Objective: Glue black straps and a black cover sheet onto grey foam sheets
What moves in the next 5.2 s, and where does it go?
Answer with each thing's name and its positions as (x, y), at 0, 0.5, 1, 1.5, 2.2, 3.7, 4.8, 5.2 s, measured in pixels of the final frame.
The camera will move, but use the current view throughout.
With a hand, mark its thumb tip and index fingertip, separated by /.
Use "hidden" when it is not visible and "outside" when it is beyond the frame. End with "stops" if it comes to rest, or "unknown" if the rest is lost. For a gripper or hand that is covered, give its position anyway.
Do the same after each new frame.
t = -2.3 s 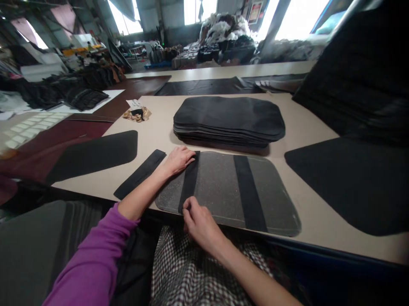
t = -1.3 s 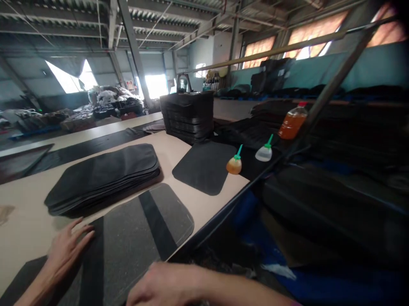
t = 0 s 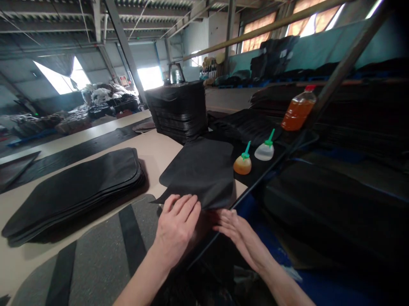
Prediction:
black printed cover sheet: (199, 183) (186, 205) (180, 257) (185, 263) (95, 270) (121, 256) (135, 250) (131, 251)
left hand: (195, 215)/(204, 205) (168, 256)/(163, 230) (139, 258)/(138, 245) (117, 270)/(119, 248) outside outside outside outside
right hand: (229, 212)/(216, 213) (206, 200)/(197, 192) outside (233, 220)/(236, 221) (149, 217)/(160, 214) (152, 218)/(158, 216) (155, 223)/(160, 217) (155, 224)/(160, 216)

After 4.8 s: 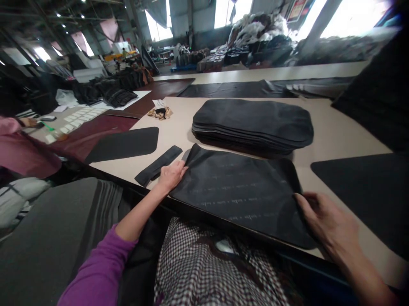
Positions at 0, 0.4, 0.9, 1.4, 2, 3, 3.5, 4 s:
black printed cover sheet: (240, 192) (238, 190) (233, 192) (220, 188) (220, 191) (224, 196) (226, 193) (224, 190)
left hand: (187, 168)/(183, 166) (185, 165)/(180, 153) (215, 188)/(216, 169) (211, 186)/(215, 169) (211, 186)/(217, 169) (226, 163)/(226, 148) (206, 157)/(205, 147) (202, 154)/(198, 149)
right hand: (296, 199)/(301, 198) (294, 200)/(300, 198) (301, 196)/(303, 198) (316, 197)/(319, 192) (254, 193)/(254, 174) (255, 168)/(258, 156) (282, 172)/(283, 162) (282, 172)/(283, 162)

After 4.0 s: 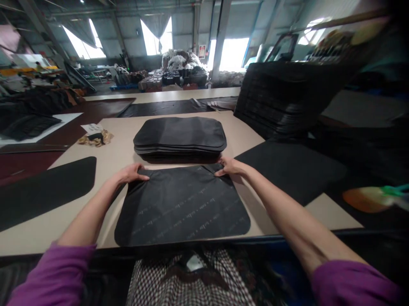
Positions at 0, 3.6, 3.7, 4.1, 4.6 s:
black printed cover sheet: (182, 204) (179, 134) stops
amber glue bottle with green nozzle: (367, 199) (367, 199) (367, 199) (372, 193) (289, 198)
matte black backing sheet: (46, 189) (183, 206) stops
left hand: (149, 178)/(145, 172) (190, 216)/(182, 196) (191, 213)/(181, 194) (202, 224)/(203, 200) (198, 222)/(191, 197)
right hand: (217, 174)/(216, 165) (340, 210)/(350, 205) unknown

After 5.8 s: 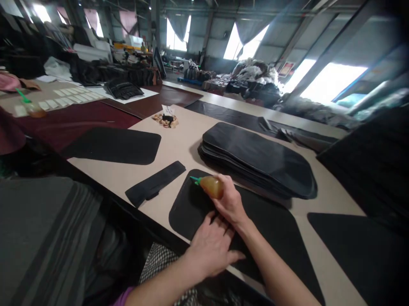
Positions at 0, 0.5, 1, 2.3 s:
amber glue bottle with green nozzle: (211, 186) (249, 191) (355, 242) outside
left hand: (248, 254)/(239, 226) (249, 257)/(242, 224) (246, 255)/(244, 228) (223, 228)/(219, 201)
right hand: (211, 191)/(214, 177) (244, 196)/(249, 181) (331, 240)/(344, 228) outside

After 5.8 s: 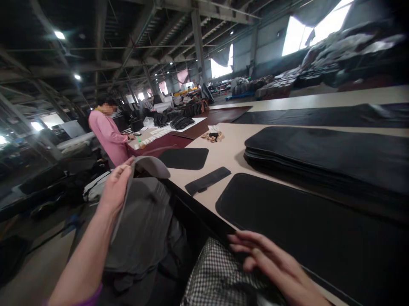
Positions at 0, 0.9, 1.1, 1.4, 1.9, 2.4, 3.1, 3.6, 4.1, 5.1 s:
grey foam sheet: (137, 183) (269, 183) (289, 184) (327, 216) (323, 220) (318, 218) (314, 219) (311, 220) (302, 221) (320, 231)
left hand: (131, 170)/(134, 170) (214, 195)/(216, 190) (215, 188)/(208, 182) (232, 204)/(222, 191) (238, 201)/(236, 196) (240, 203)/(236, 195) (238, 205)/(238, 198) (238, 205)/(241, 195) (234, 202)/(237, 194) (282, 215)/(283, 198)

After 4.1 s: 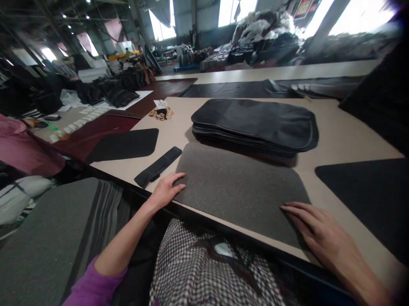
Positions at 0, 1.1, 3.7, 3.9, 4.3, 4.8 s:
amber glue bottle with green nozzle: hidden hidden (197, 185) (234, 183) (317, 178) (306, 183)
grey foam sheet: (238, 189) (248, 191) (206, 185) stops
left hand: (185, 185)/(187, 175) (224, 184)/(223, 167) unknown
right hand: (291, 220)/(282, 210) (297, 219)/(283, 208) (192, 188)/(195, 172) unknown

